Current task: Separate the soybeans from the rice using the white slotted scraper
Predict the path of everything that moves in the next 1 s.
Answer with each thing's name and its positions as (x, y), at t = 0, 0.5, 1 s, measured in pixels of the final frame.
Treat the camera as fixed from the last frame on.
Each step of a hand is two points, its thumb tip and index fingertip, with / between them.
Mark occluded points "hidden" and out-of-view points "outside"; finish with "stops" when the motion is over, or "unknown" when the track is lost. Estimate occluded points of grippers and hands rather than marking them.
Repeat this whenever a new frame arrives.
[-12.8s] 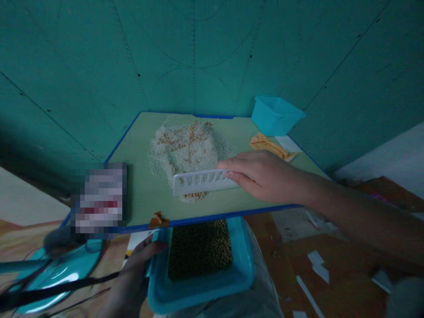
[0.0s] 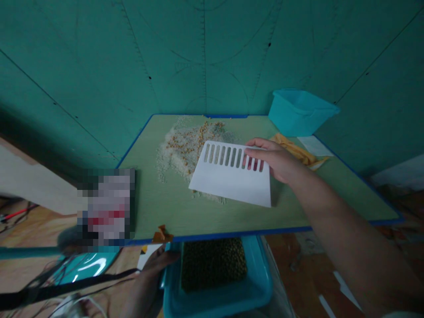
white slotted scraper: (233, 172) (230, 178) (224, 176)
pile of rice and soybeans: (192, 152) (190, 148) (187, 143)
right hand: (243, 151)/(246, 151) (240, 156)/(242, 155) (236, 154)/(237, 155)

